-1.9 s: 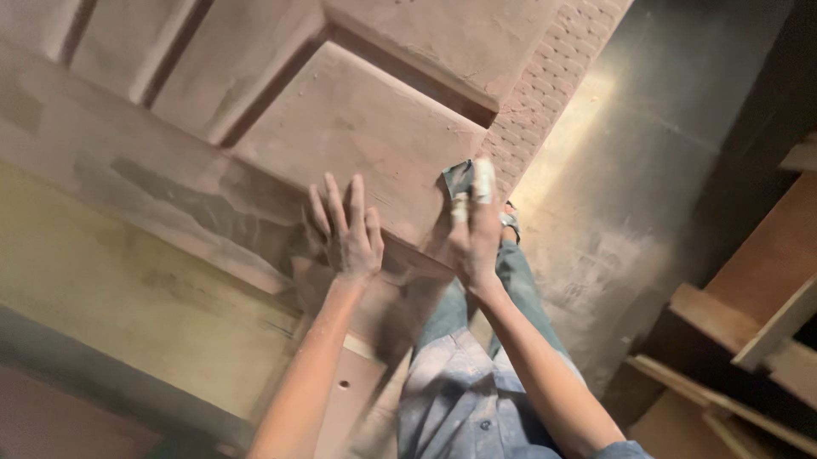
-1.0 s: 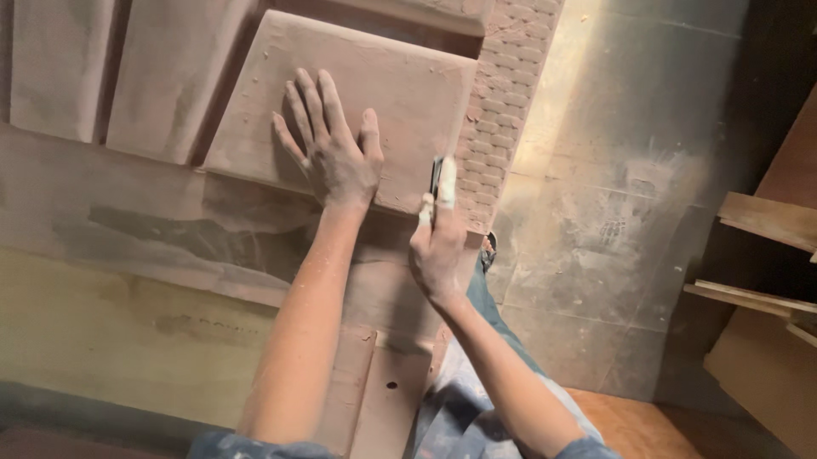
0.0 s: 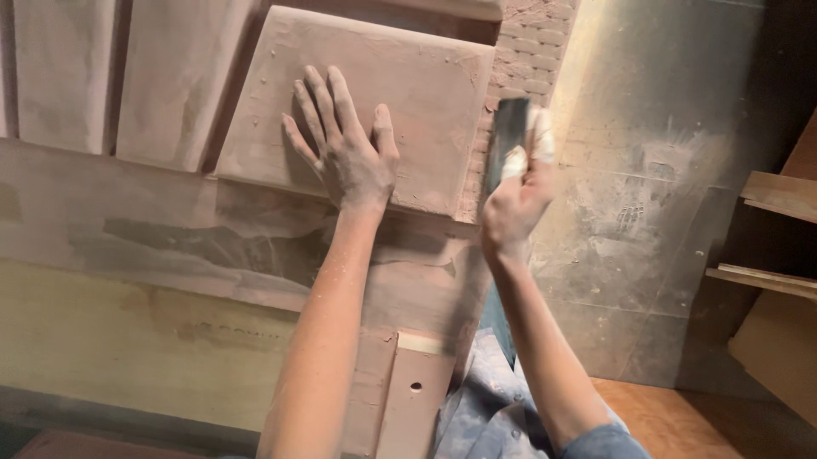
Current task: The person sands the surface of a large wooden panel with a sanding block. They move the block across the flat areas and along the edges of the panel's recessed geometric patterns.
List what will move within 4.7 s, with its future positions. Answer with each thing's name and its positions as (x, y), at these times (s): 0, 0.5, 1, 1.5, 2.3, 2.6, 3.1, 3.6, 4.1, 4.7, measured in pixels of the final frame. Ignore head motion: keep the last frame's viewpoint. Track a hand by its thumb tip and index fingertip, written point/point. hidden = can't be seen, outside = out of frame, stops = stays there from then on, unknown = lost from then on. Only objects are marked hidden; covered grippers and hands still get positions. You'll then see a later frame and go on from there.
dark sandpaper sanding block: (507, 136) (475, 142) (494, 84) (452, 303) (461, 273) (475, 198) (480, 192) (485, 187) (467, 170) hidden
right hand: (512, 165)/(534, 121) (469, 149)/(492, 104) (485, 106)/(493, 73) (461, 308)/(465, 267) (469, 290)/(477, 249) (473, 219)/(499, 175) unknown

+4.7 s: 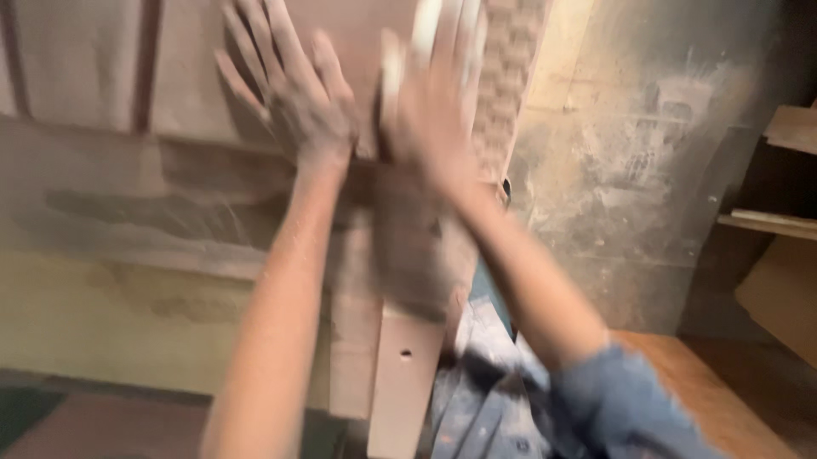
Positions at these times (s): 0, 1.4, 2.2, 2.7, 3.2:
left hand: (319, 35)/outside outside outside outside outside
right hand: (392, 120)/(423, 70) outside outside outside outside

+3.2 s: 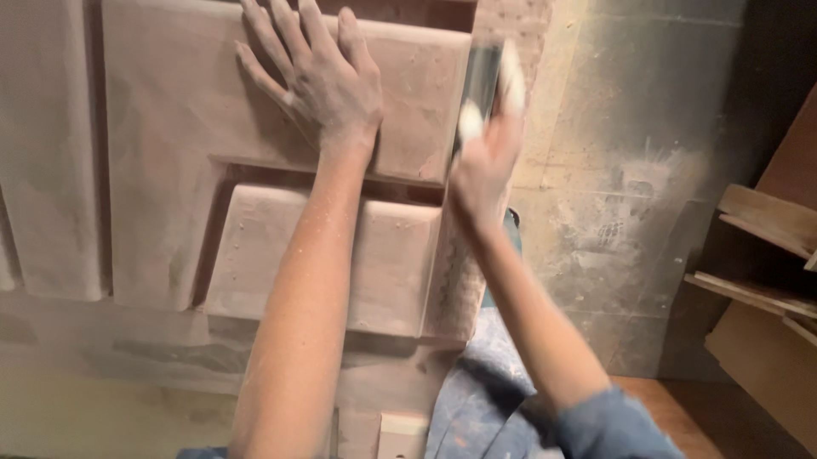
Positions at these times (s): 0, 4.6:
dark sandpaper sanding block: (480, 85) outside
left hand: (347, 19)/outside outside
right hand: (468, 114)/(504, 49) outside

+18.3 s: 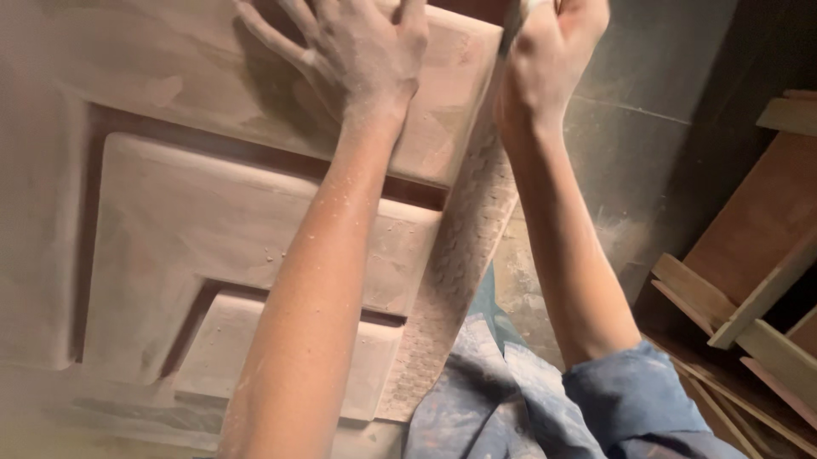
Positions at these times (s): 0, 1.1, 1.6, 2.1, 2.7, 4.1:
dark sandpaper sanding block: (511, 24) hidden hidden hidden outside hidden

